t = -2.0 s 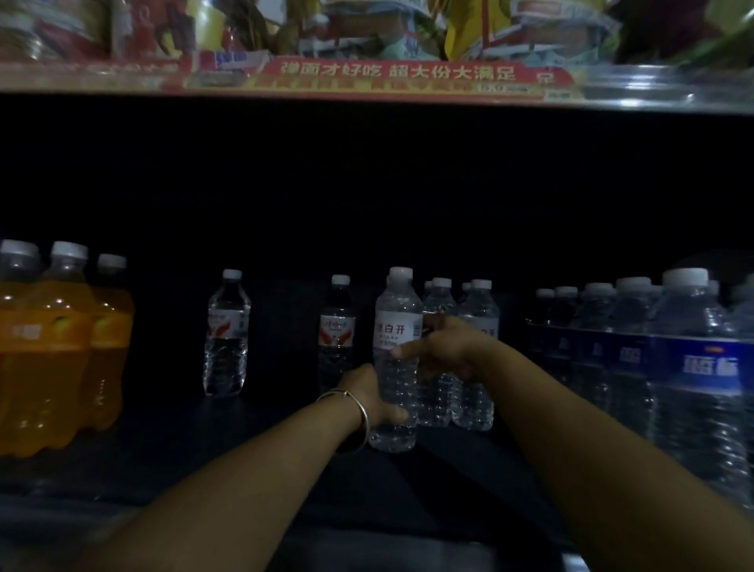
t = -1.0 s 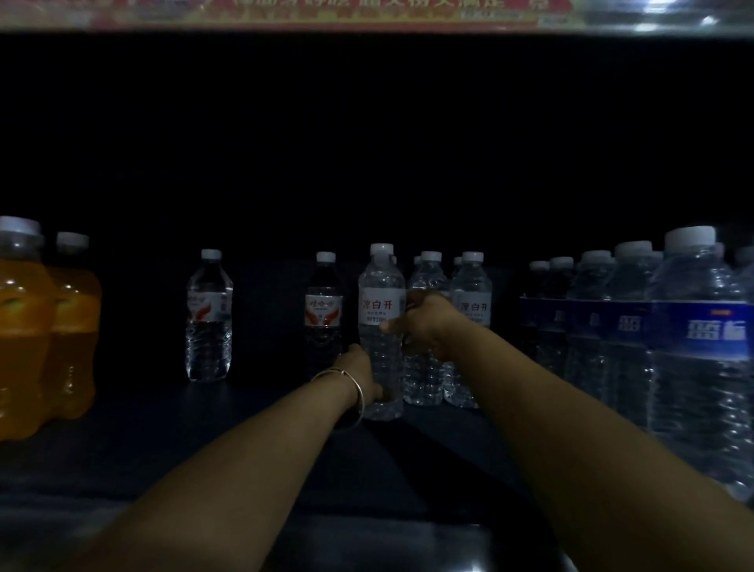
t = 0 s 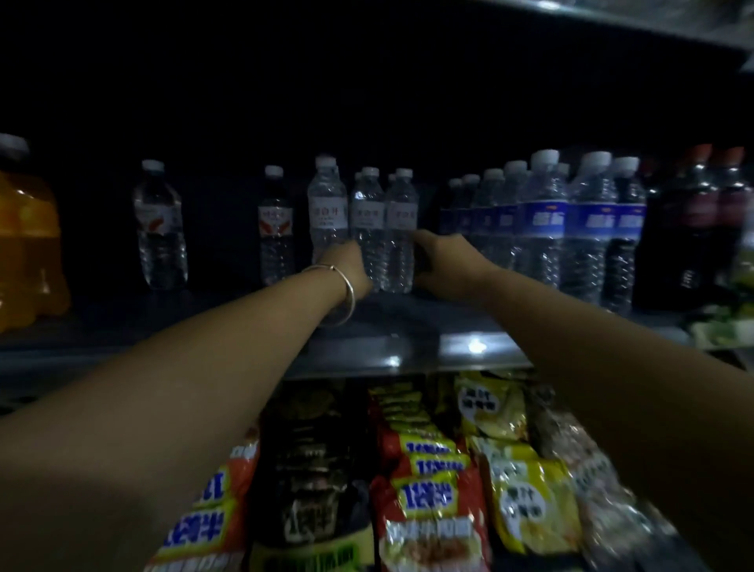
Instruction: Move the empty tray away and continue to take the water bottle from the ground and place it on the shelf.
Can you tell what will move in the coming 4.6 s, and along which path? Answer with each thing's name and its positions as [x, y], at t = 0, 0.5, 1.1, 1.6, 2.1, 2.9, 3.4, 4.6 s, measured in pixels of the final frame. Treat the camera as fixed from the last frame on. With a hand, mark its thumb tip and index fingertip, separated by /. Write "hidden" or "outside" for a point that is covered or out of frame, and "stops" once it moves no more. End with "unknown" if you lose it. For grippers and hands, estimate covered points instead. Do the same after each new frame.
clear water bottle with white label: hidden hidden outside outside outside [558, 561] [408, 212] [375, 233]
left hand: [369, 275]/[360, 259] [560, 512]/[563, 467] outside outside outside outside/[526, 530] [406, 260]/[390, 234] [371, 290]/[353, 289]
right hand: [410, 275]/[405, 235] [588, 545]/[574, 493] outside outside outside [560, 504]/[574, 492] [399, 143]/[418, 162] [361, 229]/[372, 221]

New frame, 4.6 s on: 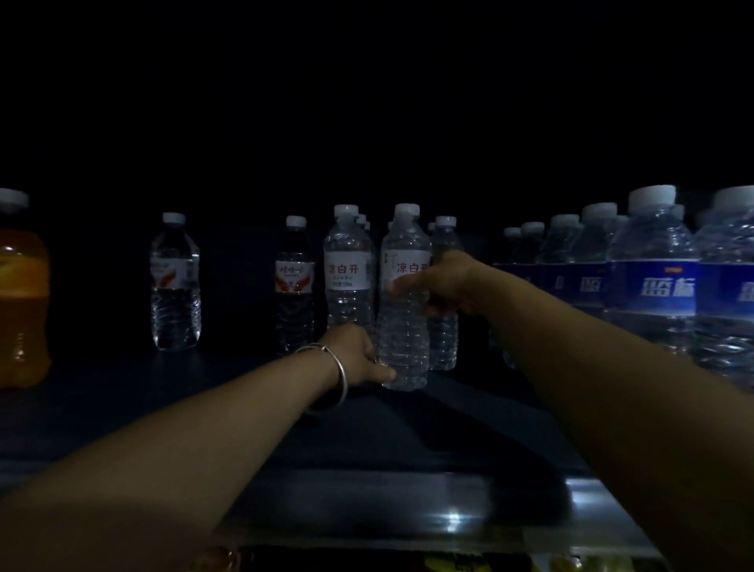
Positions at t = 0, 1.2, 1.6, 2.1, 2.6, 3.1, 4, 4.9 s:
clear water bottle with white label: outside outside outside outside outside outside outside [496, 286]
left hand: [396, 373]/[374, 369] [430, 358]/[420, 344] outside outside outside outside outside [469, 330]/[451, 309]
right hand: [385, 292]/[403, 281] [465, 330]/[465, 313] outside outside outside outside outside [479, 214]/[492, 209]

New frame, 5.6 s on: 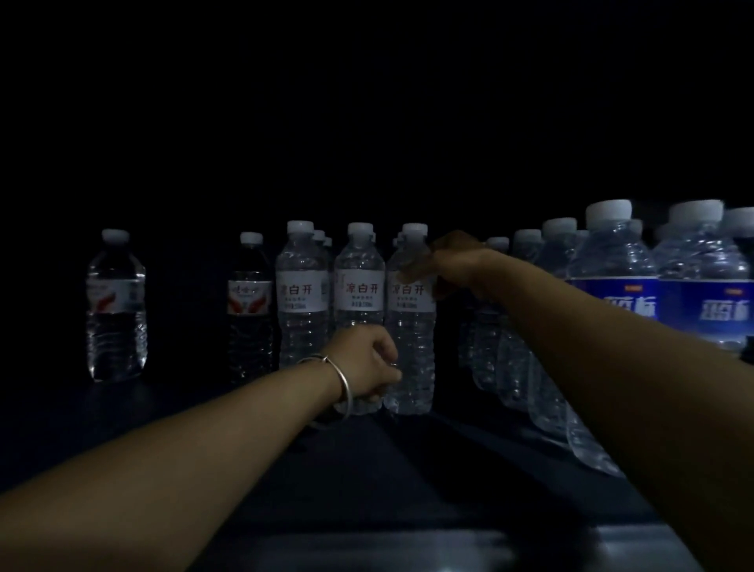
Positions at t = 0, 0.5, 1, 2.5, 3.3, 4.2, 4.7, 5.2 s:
clear water bottle with white label: hidden hidden hidden hidden hidden outside [262, 310] [293, 327]
left hand: [394, 375]/[392, 364] [398, 376]/[399, 362] [440, 410]/[418, 367] unknown
right hand: [397, 278]/[408, 270] [400, 281]/[410, 271] [482, 363]/[462, 318] unknown

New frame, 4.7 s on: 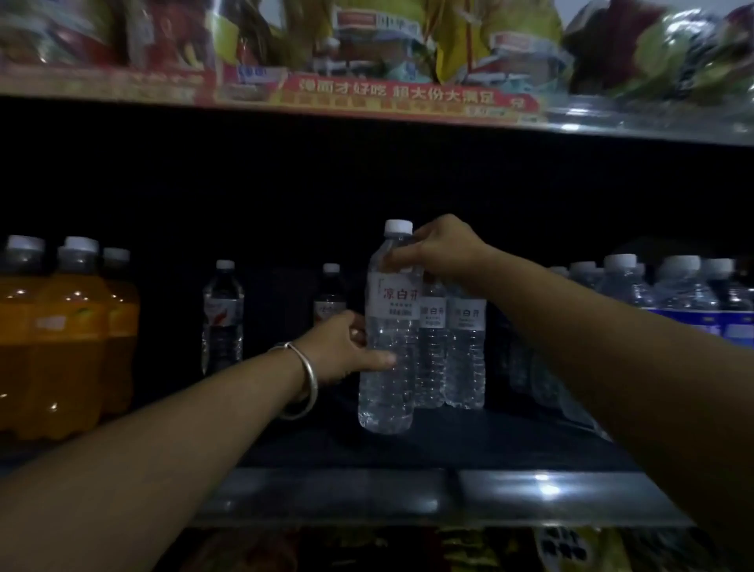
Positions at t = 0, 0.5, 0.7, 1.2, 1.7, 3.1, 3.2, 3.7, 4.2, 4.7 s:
left hand: [399, 361]/[381, 329] [398, 375]/[384, 348] [398, 375]/[388, 349] [398, 374]/[395, 354] [409, 375]/[394, 332] unknown
right hand: [384, 265]/[397, 261] [376, 284]/[392, 274] [376, 285]/[391, 275] [387, 272]/[401, 281] [437, 326]/[454, 292] unknown

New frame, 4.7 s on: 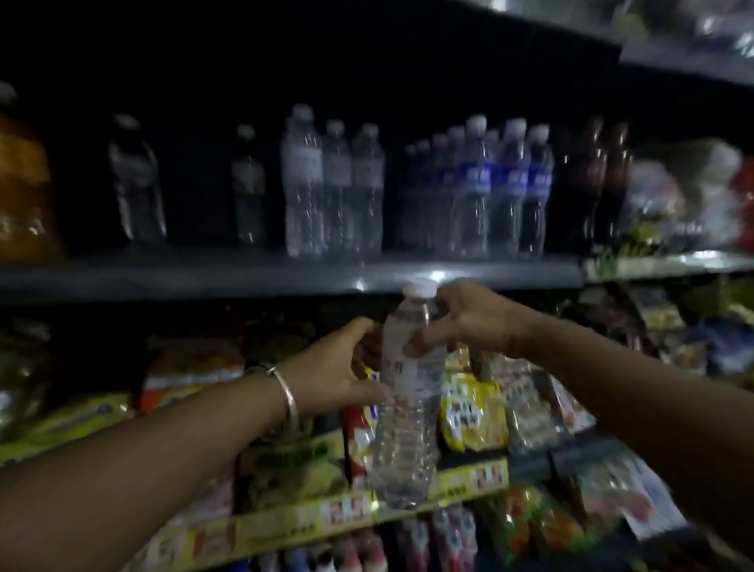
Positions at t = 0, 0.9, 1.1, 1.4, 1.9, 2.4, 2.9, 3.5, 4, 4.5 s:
clear water bottle with white label: [409, 394] [350, 174] [349, 184] [345, 187] stops
left hand: [408, 400]/[394, 346] [347, 194]/[332, 178] [345, 203]/[331, 194] [345, 201]/[329, 199] [341, 209]/[330, 201] [340, 209]/[329, 200] [347, 210]/[342, 197] [428, 444]/[431, 423] outside outside
right hand: [409, 353]/[409, 341] [343, 133]/[356, 139] [342, 146]/[354, 151] [338, 150]/[341, 151] [339, 161]/[343, 150] [341, 162]/[343, 149] [357, 165]/[369, 144] [446, 435]/[450, 410] outside outside

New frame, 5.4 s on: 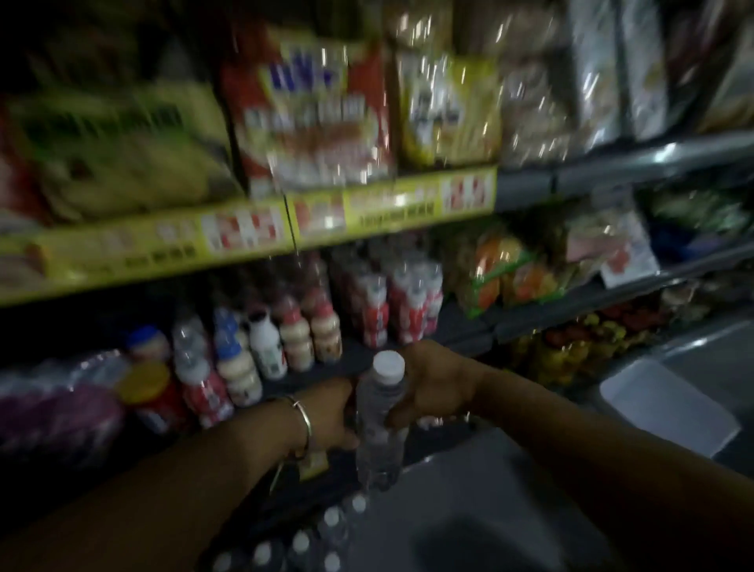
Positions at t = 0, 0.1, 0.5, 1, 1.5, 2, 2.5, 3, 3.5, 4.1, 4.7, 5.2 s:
clear water bottle with white label: [382, 420] [382, 343] hidden hidden outside outside outside outside hidden hidden hidden hidden
left hand: [368, 434]/[375, 397] [357, 373]/[363, 335] unknown
right hand: [386, 425]/[373, 390] [388, 334]/[369, 303] unknown

